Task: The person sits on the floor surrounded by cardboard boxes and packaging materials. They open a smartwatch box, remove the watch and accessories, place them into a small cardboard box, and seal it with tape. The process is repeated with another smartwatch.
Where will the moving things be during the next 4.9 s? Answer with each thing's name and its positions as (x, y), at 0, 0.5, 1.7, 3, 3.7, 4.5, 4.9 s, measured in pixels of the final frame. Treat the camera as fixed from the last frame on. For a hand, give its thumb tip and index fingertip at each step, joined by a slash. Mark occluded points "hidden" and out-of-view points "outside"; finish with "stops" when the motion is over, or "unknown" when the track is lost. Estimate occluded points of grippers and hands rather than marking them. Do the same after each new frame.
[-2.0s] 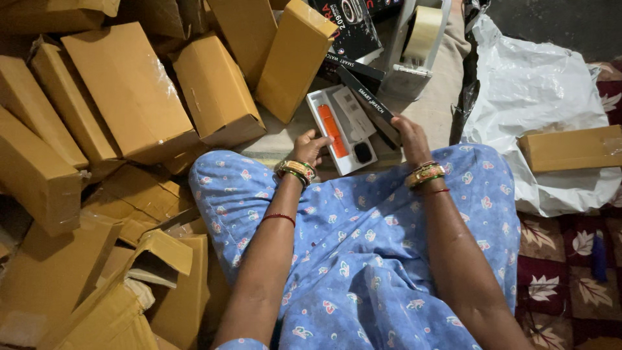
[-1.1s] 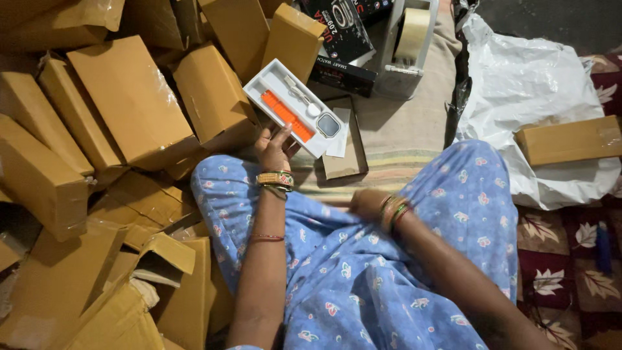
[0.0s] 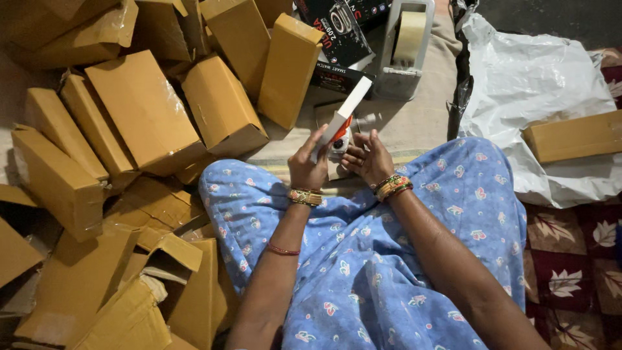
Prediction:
white plastic watch tray: (341, 119) (306, 103) (271, 114) (312, 127) (308, 127) (303, 132) (339, 143)
smartwatch face: (340, 144) hidden (387, 126) (371, 121) (344, 142) (334, 151) (343, 156)
long orange watch strap: (342, 128) (340, 147) (360, 157) (360, 157) (360, 157) (360, 129) (339, 143)
orange watch strap with buckle: hidden (342, 159) hidden hidden hidden (355, 159) (355, 159)
white charging cable: (363, 121) (350, 121) stops
left hand: (329, 144)/(323, 125) (308, 141)/(297, 130) (278, 135)/(270, 133) (304, 143)/(296, 135) (303, 144)/(294, 129) (292, 147)/(291, 136) (333, 161)/(335, 146)
right hand: (375, 132)/(356, 137) (352, 148)/(350, 141) (412, 108)/(375, 106) (377, 120)/(376, 114) (356, 137)/(357, 131) (367, 138)/(369, 132) (348, 143)/(349, 133)

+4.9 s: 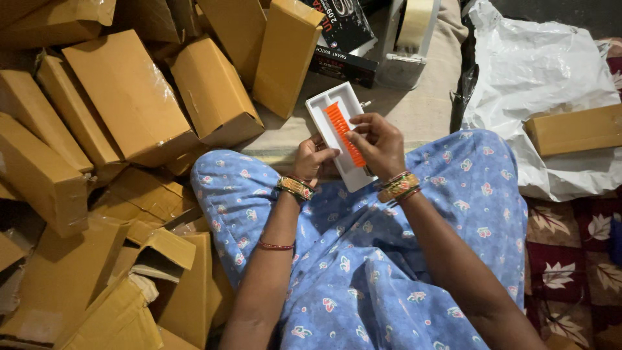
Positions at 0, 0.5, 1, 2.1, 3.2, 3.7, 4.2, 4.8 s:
white plastic watch tray: (341, 134) (331, 126) (305, 122) (334, 135) (323, 136) (303, 130) stops
smartwatch face: (346, 147) (359, 154) (336, 143) hidden (351, 162) (334, 148) stops
long orange watch strap: (345, 134) (319, 128) (292, 127) (321, 132) (309, 134) (289, 131) stops
orange watch strap with buckle: (357, 151) (357, 151) (356, 151) (334, 150) (321, 151) (302, 145) stops
white charging cable: (366, 104) (366, 104) (366, 104) (355, 110) (328, 116) (304, 116) stops
left hand: (334, 152)/(336, 137) (315, 141)/(315, 126) (288, 138)/(290, 131) (322, 148)/(327, 139) (309, 146)/(308, 144) (287, 141)/(287, 141) (290, 141)/(291, 140) (292, 142)/(292, 143)
right hand: (351, 134)/(353, 123) (375, 118)/(375, 112) (357, 153)/(355, 144) (345, 131)/(353, 122) (342, 123)/(349, 108) (358, 135)/(364, 123) (352, 140)/(369, 127) (350, 138)/(371, 125)

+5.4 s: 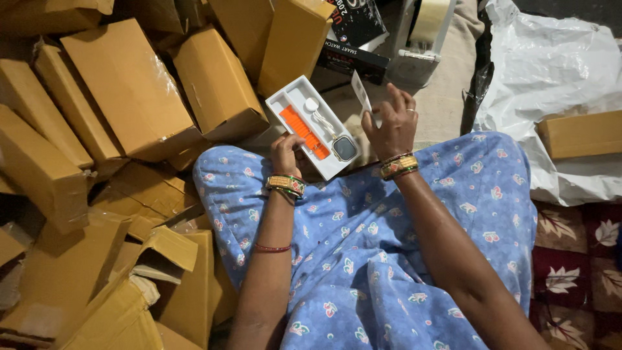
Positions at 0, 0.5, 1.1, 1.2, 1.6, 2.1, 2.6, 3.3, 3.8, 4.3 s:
white plastic watch tray: (313, 127) (325, 132) (314, 134) (323, 136) (328, 145) (330, 154) hidden hidden hidden hidden
black smartwatch box lid: (350, 119) (350, 119) (355, 118) (356, 112) (333, 126) (324, 132) (299, 133) (287, 128) (392, 52) (445, 32)
smartwatch face: (344, 148) (353, 161) (343, 154) (351, 156) hidden hidden hidden hidden hidden hidden
long orange watch strap: (300, 128) (314, 132) (301, 134) (310, 136) (325, 136) hidden hidden hidden hidden hidden
orange watch strap with buckle: (313, 142) (325, 148) (313, 148) (323, 150) (337, 155) hidden hidden hidden hidden hidden
small white paper leaflet: (363, 96) (327, 117) (317, 122) (322, 122) hidden hidden hidden hidden hidden hidden
small brown cardboard box: (296, 44) (296, 44) (296, 44) (296, 44) (296, 44) (296, 44) (296, 44) (296, 44) (300, 49) (325, 46)
left hand: (298, 138)/(297, 141) (311, 140)/(309, 142) (300, 143)/(299, 149) (309, 145)/(307, 149) (326, 147)/(327, 140) (314, 135)/(324, 135) (299, 120)/(335, 115) (309, 119)/(329, 116) (345, 50)/(294, 22) (351, 79)/(307, 8)
right hand: (367, 117)/(375, 115) (341, 137)/(351, 120) (387, 122)/(396, 115) (384, 119)/(394, 111) (347, 159)/(354, 132) (340, 172)/(345, 128) (327, 170)/(337, 124) (337, 154)/(351, 122) (417, 113)/(426, 96) (473, 97)/(483, 74)

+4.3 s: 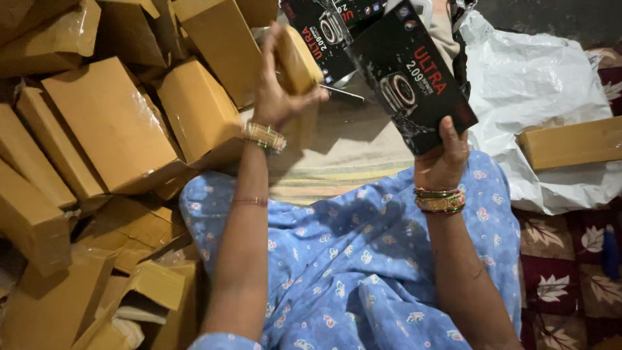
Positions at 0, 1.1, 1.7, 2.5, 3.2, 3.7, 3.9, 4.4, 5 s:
black smartwatch box lid: (412, 80) (426, 109) (380, 127) (304, 143) (314, 130) hidden hidden hidden hidden
small brown cardboard box: (296, 73) (304, 137) (309, 143) (299, 142) (301, 137) (304, 138) (307, 138) (306, 133) (304, 129)
left hand: (326, 99)/(278, 30) (291, 124)/(295, 117) (299, 150)/(306, 117) (294, 149)/(302, 117) (295, 136)/(271, 106) (301, 134)/(296, 112) (303, 131)/(301, 116) (319, 141)/(307, 126) (313, 136)/(301, 125)
right hand: (447, 119)/(456, 95) (481, 137)/(505, 111) (437, 138)/(443, 107) (322, 133)/(311, 115) (337, 119)/(330, 92) (334, 125)/(329, 103) (337, 122)/(330, 107) (337, 133)/(330, 115) (403, 71)/(416, 82)

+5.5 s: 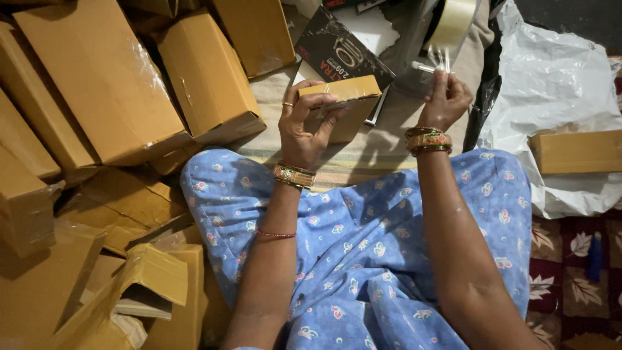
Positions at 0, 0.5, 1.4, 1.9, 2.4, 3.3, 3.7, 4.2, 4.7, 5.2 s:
small brown cardboard box: (341, 105) (341, 102) (340, 102) (334, 106) (338, 108) (354, 119) (338, 146) (332, 139) (342, 123) (338, 131)
strip of clear tape: (440, 60) (436, 71) (414, 91) (328, 102) (341, 102) hidden hidden hidden hidden hidden
left hand: (341, 111)/(330, 96) (342, 110)/(330, 94) (339, 107)/(330, 88) (342, 110)/(333, 91) (333, 96)/(325, 70) (333, 108)/(315, 84) (305, 129)/(276, 123) (294, 125)/(294, 128) (255, 122)/(270, 113) (276, 123)/(285, 124)
right hand: (444, 69)/(441, 72) (436, 79)/(438, 81) (421, 93)/(426, 90) (331, 96)/(340, 73) (349, 106)/(359, 94) (396, 112)/(402, 99) (377, 143)/(395, 125) (330, 155)/(354, 122) (418, 116)/(403, 106) (301, 174)/(300, 140)

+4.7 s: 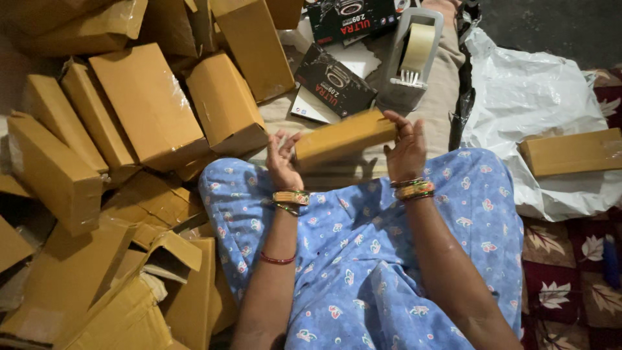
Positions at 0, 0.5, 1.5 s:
small brown cardboard box: (345, 138) (346, 150) (538, 106)
left hand: (273, 142)/(286, 135) (292, 145)/(300, 147) (320, 149)/(345, 139)
right hand: (408, 127)/(398, 122) (312, 183)/(311, 154) (594, 133)/(588, 126)

